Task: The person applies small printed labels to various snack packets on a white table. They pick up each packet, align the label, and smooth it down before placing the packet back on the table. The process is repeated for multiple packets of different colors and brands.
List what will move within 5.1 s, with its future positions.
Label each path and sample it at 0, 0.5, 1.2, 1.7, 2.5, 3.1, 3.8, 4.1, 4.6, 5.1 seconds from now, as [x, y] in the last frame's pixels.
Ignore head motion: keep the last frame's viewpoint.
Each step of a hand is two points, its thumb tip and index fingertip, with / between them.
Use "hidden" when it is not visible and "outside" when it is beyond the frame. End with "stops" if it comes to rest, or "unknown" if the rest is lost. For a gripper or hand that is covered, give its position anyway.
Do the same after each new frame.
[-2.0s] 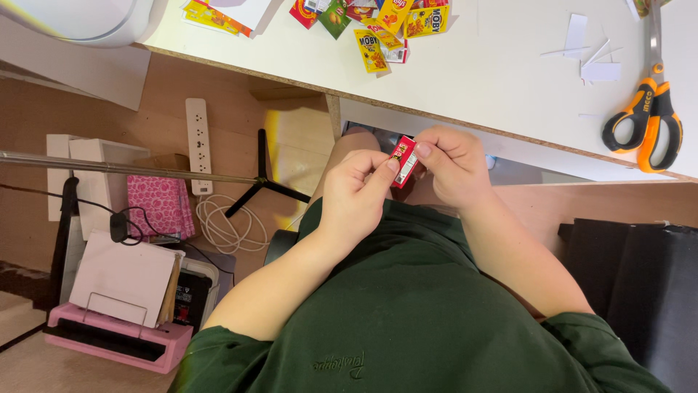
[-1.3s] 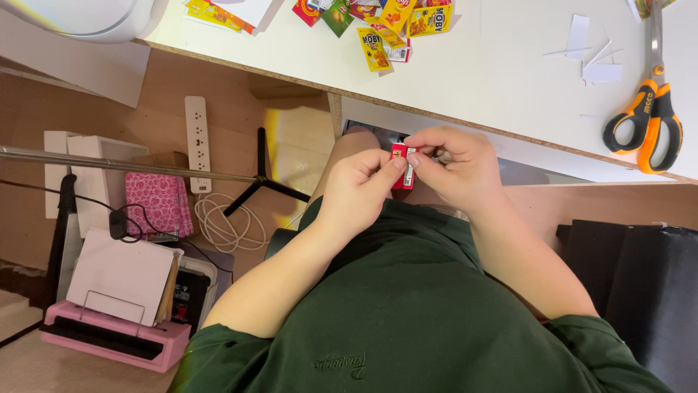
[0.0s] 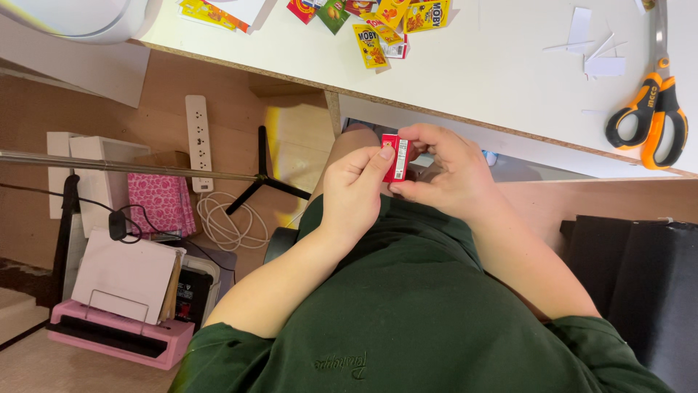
small red and black snack packet: [395, 158] [393, 160] [396, 157] [397, 155] [396, 155] [397, 158] [396, 155] [392, 150] [390, 147] [392, 144]
left hand: [387, 146]/[398, 163] [384, 148]/[397, 161] [389, 155]/[400, 167] [389, 151]/[401, 164] [387, 150]/[399, 163] [389, 152]/[399, 167] [386, 151]/[392, 165] [381, 147]/[389, 159] [383, 145]/[389, 150] [387, 146]/[392, 147]
right hand: [390, 189]/[402, 134] [386, 191]/[401, 136] [390, 174]/[408, 133] [388, 178]/[411, 133] [386, 182]/[407, 135] [413, 144]/[412, 163] [403, 152]/[406, 169] [394, 161]/[398, 168] [390, 158]/[392, 168] [395, 152]/[401, 178]

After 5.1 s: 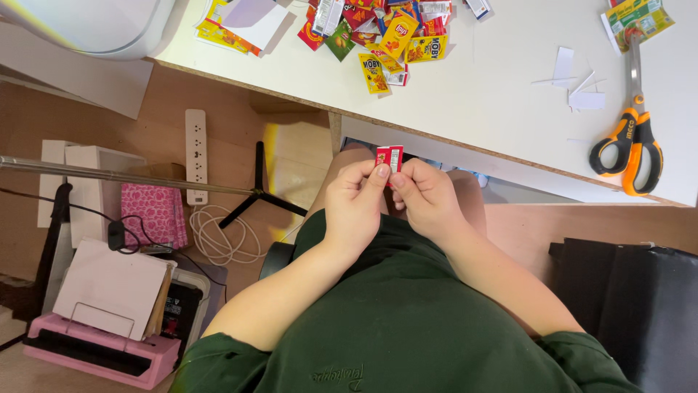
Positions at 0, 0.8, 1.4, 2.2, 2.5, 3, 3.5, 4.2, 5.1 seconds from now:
small red and black snack packet: [389, 165] [395, 151] [402, 163] [396, 176] [397, 174] [409, 182] [415, 148] [414, 26] [398, 17]
green and yellow printed label with white back: [637, 20] [637, 20] [637, 20] [637, 20] [637, 20] [637, 20] [637, 20] [637, 20] outside
left hand: [385, 167]/[390, 168] [399, 168]/[390, 144] [395, 162]/[397, 159] [385, 177]/[392, 176] [379, 164]/[382, 164] [402, 170]/[400, 176] [395, 153]/[396, 163] [396, 45]/[389, 53] [372, 28]/[369, 17]
right hand: [393, 173]/[397, 197] [390, 168]/[392, 175] [404, 159]/[405, 148] [398, 184]/[400, 177] [411, 159]/[411, 168] [414, 152]/[411, 165] [458, 108]/[437, 123] [519, 43]/[518, 46] [593, 39]/[599, 11]

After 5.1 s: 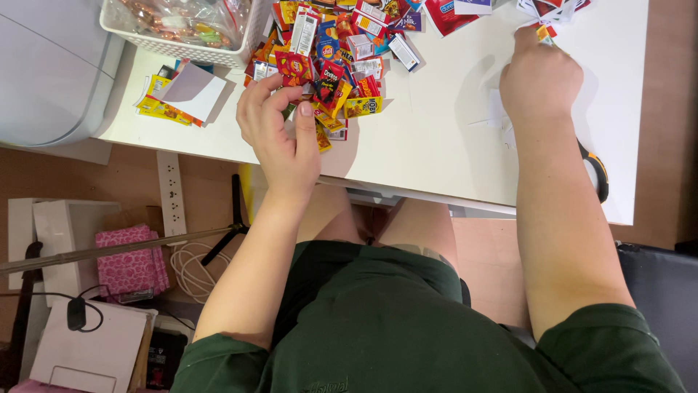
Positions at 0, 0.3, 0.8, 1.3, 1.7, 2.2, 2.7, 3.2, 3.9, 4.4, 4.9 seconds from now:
green and yellow printed label with white back: [546, 35] [506, 38] [443, 113] [420, 178] [391, 203] [383, 226] [372, 212] [367, 216] [365, 224] [376, 222] [384, 220]
left hand: [301, 105]/[299, 92] [280, 126]/[276, 112] [291, 152]/[292, 144] [368, 185]/[360, 156] [383, 207]/[378, 156] [379, 212]/[379, 208] [361, 204]/[361, 195] [357, 205]/[355, 188] [363, 212]/[368, 200] [380, 214]/[377, 207] [385, 215]/[380, 212]
right hand: [528, 71]/[529, 45] [548, 58]/[530, 41] [473, 123]/[460, 130] [457, 160]/[449, 175] [418, 211]/[407, 181] [389, 211]/[389, 213] [385, 215]/[384, 217] [371, 230]/[375, 202] [371, 225]/[376, 217] [385, 216]/[389, 218] [394, 213]/[395, 213]

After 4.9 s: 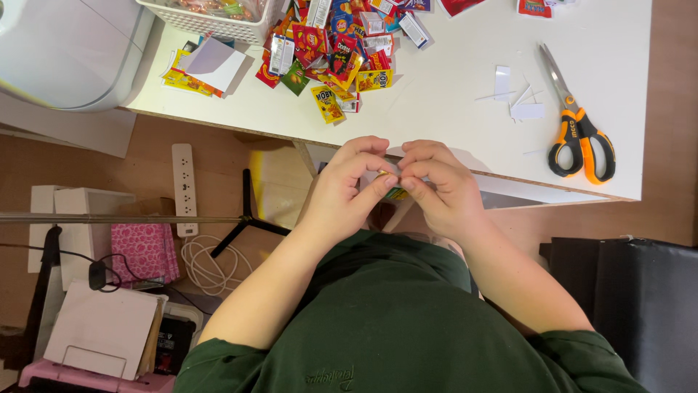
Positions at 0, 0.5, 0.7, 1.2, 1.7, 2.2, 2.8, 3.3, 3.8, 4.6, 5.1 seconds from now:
green and yellow printed label with white back: [393, 183] [390, 124] [396, 105] [384, 55] [409, 38] [434, 44] [465, 51] stops
left hand: [394, 176]/[390, 173] [385, 149]/[384, 146] [388, 130]/[385, 117] [376, 74]/[366, 36] [411, 73]/[417, 33] [511, 12]/outside outside outside outside outside outside
right hand: [402, 178]/[404, 180] [411, 141]/[409, 136] [415, 120]/[410, 113] [405, 67]/[404, 58] [418, 67]/[413, 39] [511, 15]/outside outside outside outside outside outside

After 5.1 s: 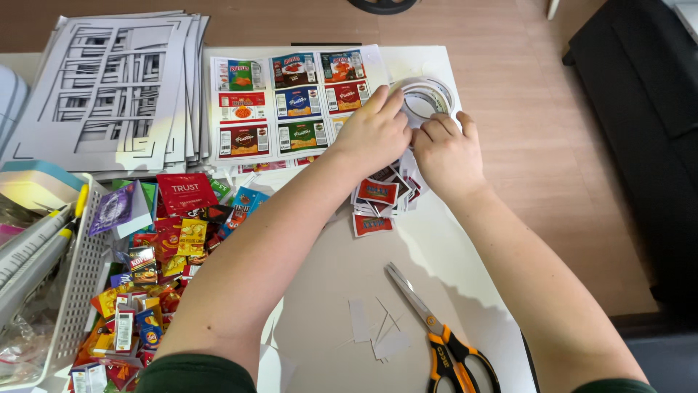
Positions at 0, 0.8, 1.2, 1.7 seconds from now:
narrow white tape roll: [421, 107] [384, 174] [338, 339] [334, 356]
left hand: [405, 125]/[400, 128] [385, 211]/[378, 208] [338, 365]/[338, 358] [333, 368]/[334, 362]
right hand: [417, 135]/[422, 140] [397, 208]/[396, 203] [371, 339]/[362, 334] [356, 362]/[353, 359]

